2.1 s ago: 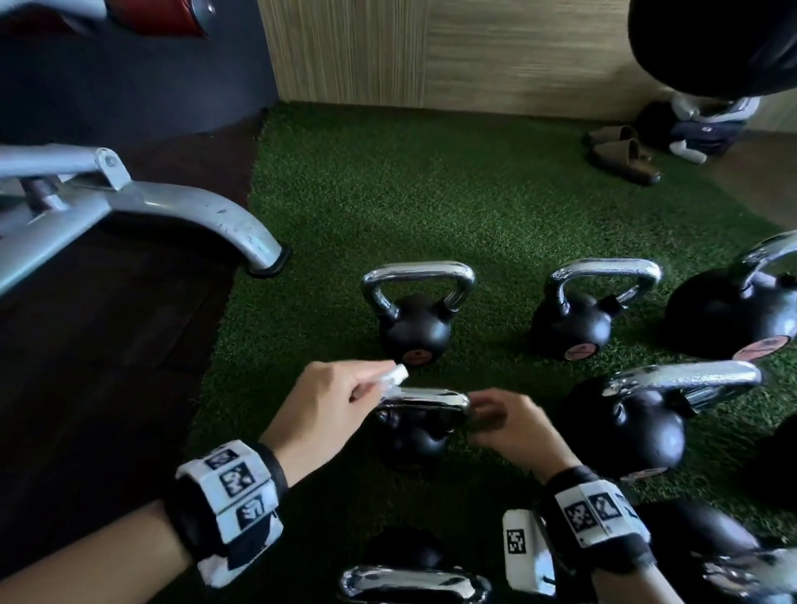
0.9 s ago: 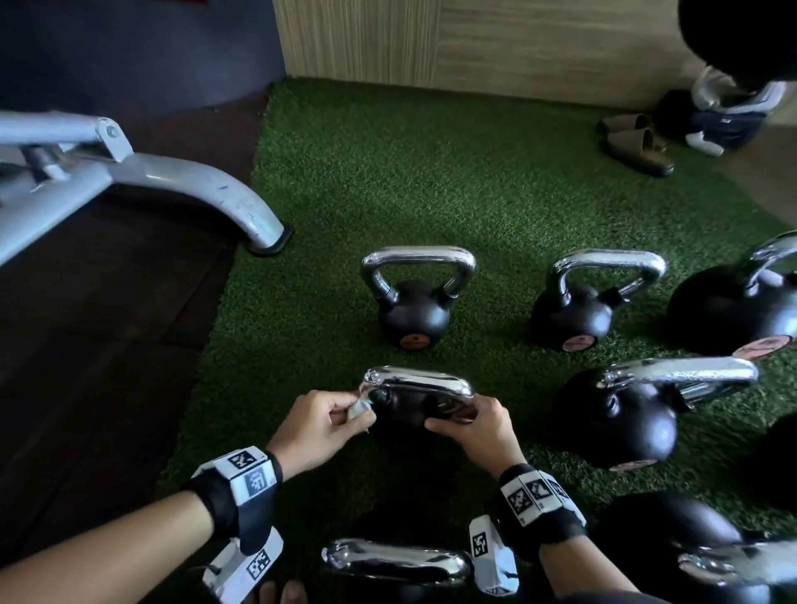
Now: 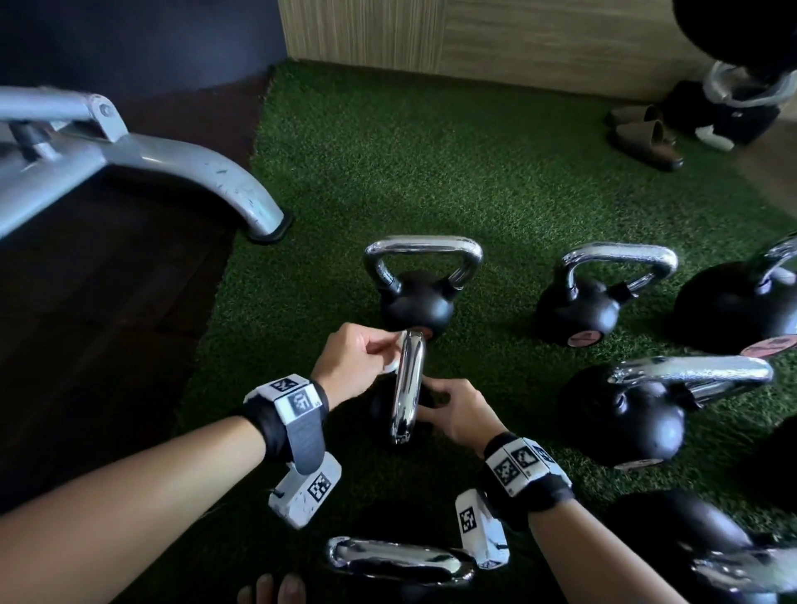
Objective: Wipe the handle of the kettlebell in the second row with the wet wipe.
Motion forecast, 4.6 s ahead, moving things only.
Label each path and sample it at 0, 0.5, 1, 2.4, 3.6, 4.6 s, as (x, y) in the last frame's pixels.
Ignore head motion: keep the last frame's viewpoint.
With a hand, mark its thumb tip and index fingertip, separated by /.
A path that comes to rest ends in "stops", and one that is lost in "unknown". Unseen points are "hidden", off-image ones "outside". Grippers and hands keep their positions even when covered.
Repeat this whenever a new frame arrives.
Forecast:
white wet wipe: (395, 354) (400, 349) (381, 425) (394, 336) (422, 340) (401, 425)
left hand: (401, 356)/(410, 341) (400, 353)/(407, 339) (380, 430)/(380, 413) (376, 325)/(394, 333) (414, 441)/(422, 381) (408, 437)/(407, 407)
right hand: (399, 406)/(408, 377) (398, 408)/(408, 378) (399, 409)/(407, 381) (393, 337)/(400, 315) (423, 344)/(423, 328) (399, 418)/(396, 403)

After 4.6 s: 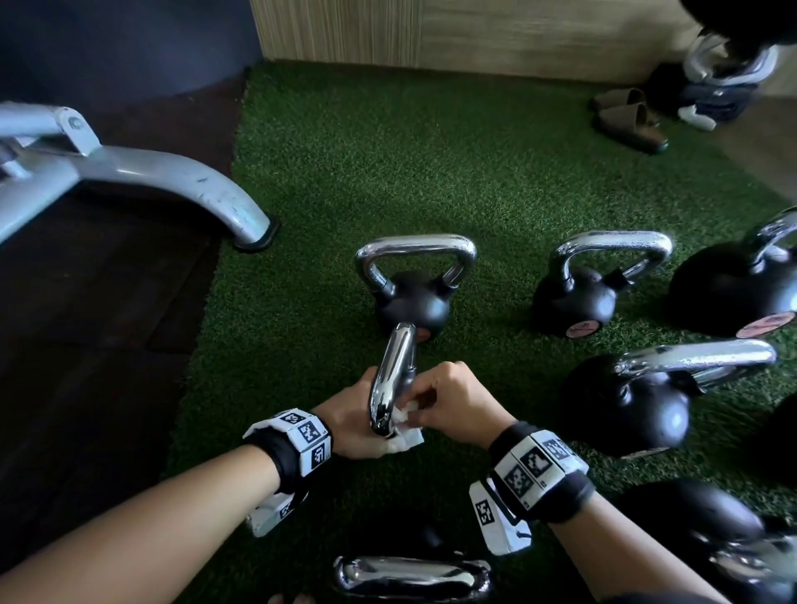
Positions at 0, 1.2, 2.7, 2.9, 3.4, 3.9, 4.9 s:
white wet wipe: (403, 432) (416, 375) (443, 355) (474, 390) (476, 389) (468, 238) (442, 241)
small black kettlebell with chrome handle: (394, 392) (400, 402) (404, 405) (414, 403) stops
left hand: (412, 443)/(409, 412) (407, 450)/(414, 397) (403, 447)/(406, 392) (381, 412)/(376, 402) (370, 420)/(368, 404) (404, 313)/(392, 294) (407, 289)/(404, 287)
right hand: (401, 425)/(397, 410) (407, 384)/(407, 370) (429, 366)/(412, 345) (451, 399)/(461, 388) (459, 395)/(460, 376) (462, 251)/(455, 227) (465, 246)/(440, 242)

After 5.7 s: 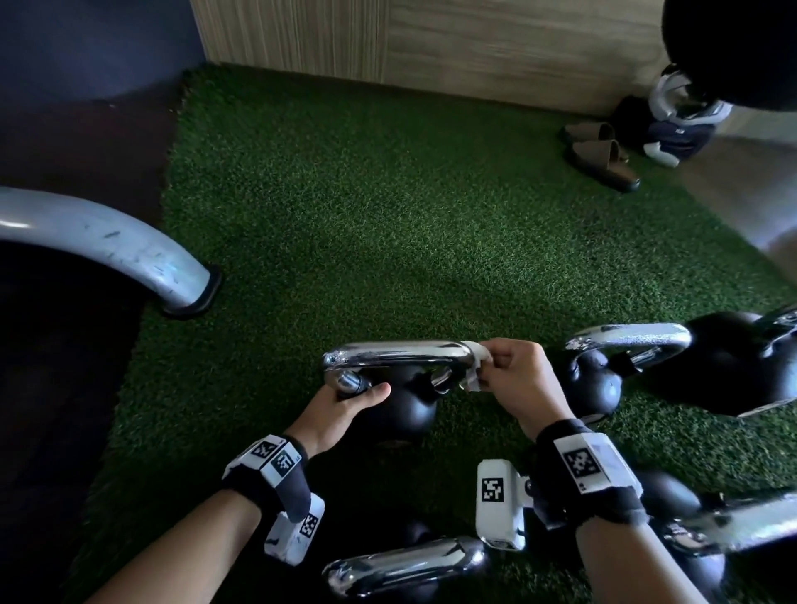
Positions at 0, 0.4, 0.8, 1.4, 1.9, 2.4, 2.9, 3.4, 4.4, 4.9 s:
white wet wipe: (474, 365) (488, 379) (415, 375) (400, 347) (320, 360) (336, 398) (356, 361) (386, 337) (380, 400) (380, 430)
left hand: (387, 389)/(385, 384) (368, 412)/(343, 431) (397, 348)/(430, 358) (392, 358)/(408, 321) (308, 363)/(319, 337) (331, 395)/(336, 377) (360, 348)/(354, 338) (385, 332)/(390, 314) (382, 400)/(382, 392) (382, 447)/(386, 436)
right hand: (471, 369)/(460, 354) (487, 391)/(488, 381) (431, 378)/(430, 364) (435, 417)/(438, 382) (422, 407)/(436, 390) (417, 406)/(431, 382) (435, 445)/(440, 420) (399, 407)/(409, 368) (400, 410)/(413, 374) (403, 411)/(415, 377)

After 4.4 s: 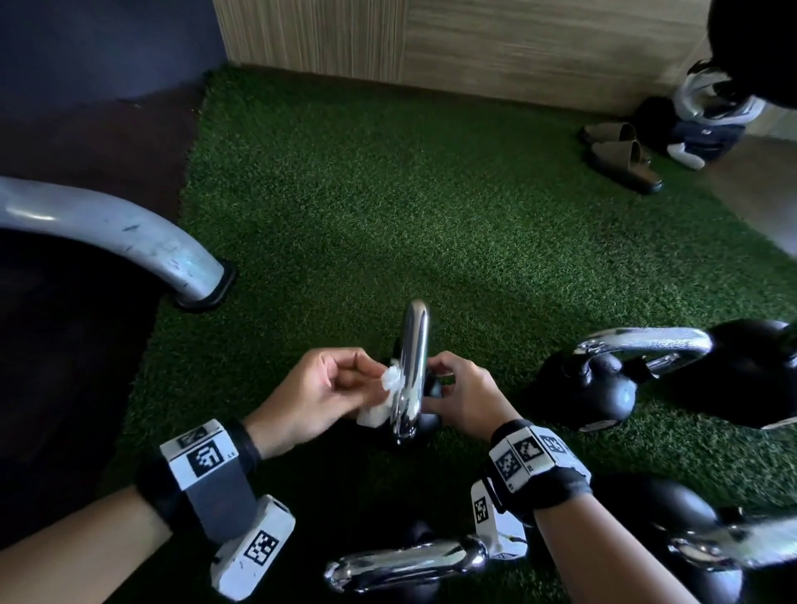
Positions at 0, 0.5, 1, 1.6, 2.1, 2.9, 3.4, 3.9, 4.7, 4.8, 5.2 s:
white wet wipe: (384, 396) (383, 427) (356, 348) (435, 320) (427, 343) (431, 310) (395, 332) (378, 387) (389, 404) (396, 399) (415, 352)
small black kettlebell with chrome handle: (406, 380) (406, 381) (405, 385) (405, 385) (406, 380) (407, 373) (396, 365) (379, 355) (391, 377) (394, 378) (398, 377)
left hand: (386, 397)/(386, 389) (385, 444)/(389, 433) (347, 344)/(358, 330) (356, 396)/(378, 338) (426, 425)/(403, 351) (422, 424)/(402, 343) (410, 403)/(405, 347) (401, 396)/(390, 386) (405, 431)/(401, 348) (407, 432)/(411, 358) (411, 431)/(414, 348)
right hand: (405, 408)/(419, 373) (408, 409)/(421, 376) (416, 344)/(414, 308) (435, 324)/(439, 305) (414, 341)/(413, 340) (435, 308)/(426, 290) (397, 334)/(399, 320) (376, 387)/(377, 367) (385, 399)/(370, 385) (391, 392)/(375, 378) (397, 372)/(409, 352)

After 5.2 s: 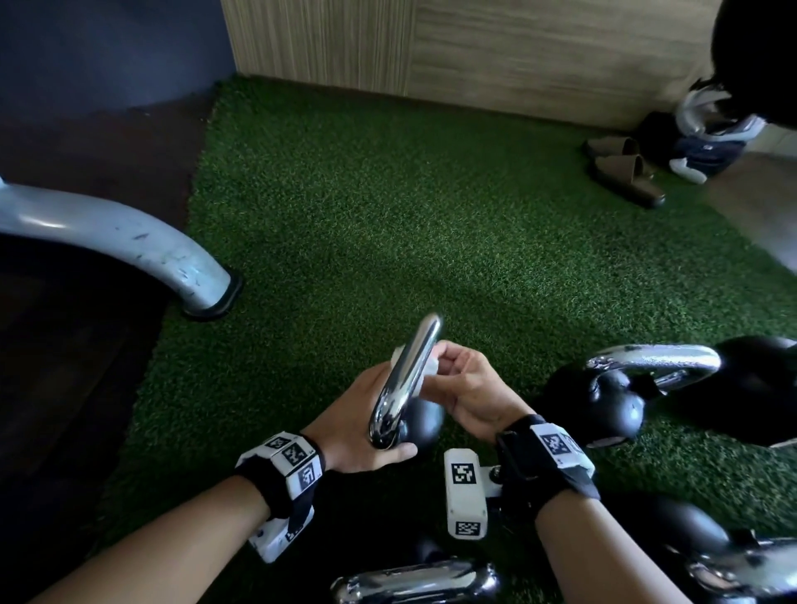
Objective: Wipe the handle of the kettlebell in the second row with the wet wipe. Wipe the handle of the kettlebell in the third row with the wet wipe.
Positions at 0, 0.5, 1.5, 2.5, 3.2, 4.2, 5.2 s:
white wet wipe: (425, 367) (441, 339) (458, 341) (654, 335) (790, 353) (690, 352) (669, 392)
left hand: (419, 447)/(425, 363) (417, 452)/(417, 365) (408, 455)/(399, 390) (338, 303)/(392, 303) (574, 391)/(548, 370) (637, 426)/(547, 379) (611, 427)/(574, 404)
right hand: (407, 387)/(418, 366) (436, 340)/(446, 343) (455, 342)/(425, 323) (647, 345)/(638, 333) (783, 357)/(774, 345) (709, 344)/(691, 335) (680, 396)/(667, 385)

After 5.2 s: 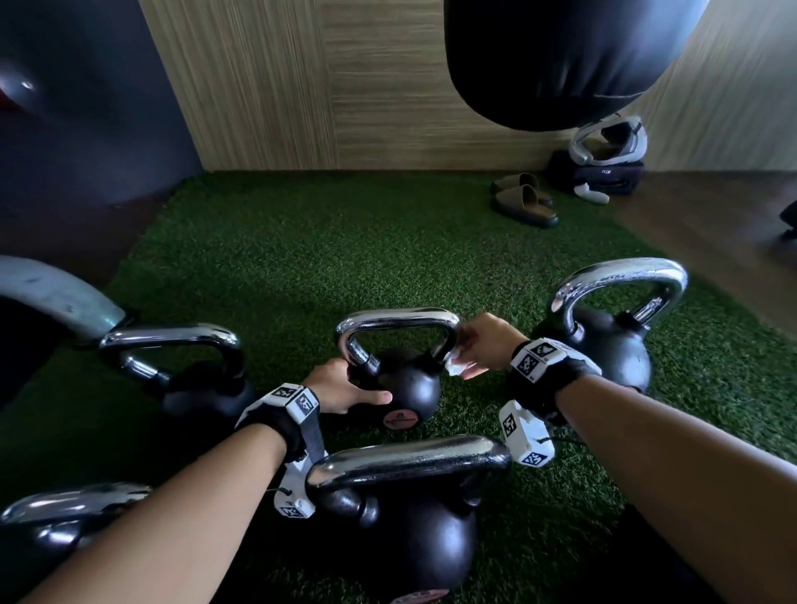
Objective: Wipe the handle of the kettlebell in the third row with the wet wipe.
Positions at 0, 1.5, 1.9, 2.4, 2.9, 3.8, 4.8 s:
white wet wipe: (456, 364) (358, 316) (339, 324) (353, 362) (373, 331) (394, 290) (388, 386)
left hand: (391, 399)/(373, 385) (359, 305)/(365, 306) (331, 324)/(336, 312) (350, 361)/(355, 353) (382, 329)/(374, 334) (388, 300)/(392, 291) (390, 387)/(389, 371)
right hand: (463, 366)/(456, 358) (424, 379)/(425, 356) (435, 379)/(432, 357) (437, 380)/(435, 359) (452, 386)/(438, 378) (406, 374)/(414, 354) (405, 374)/(417, 352)

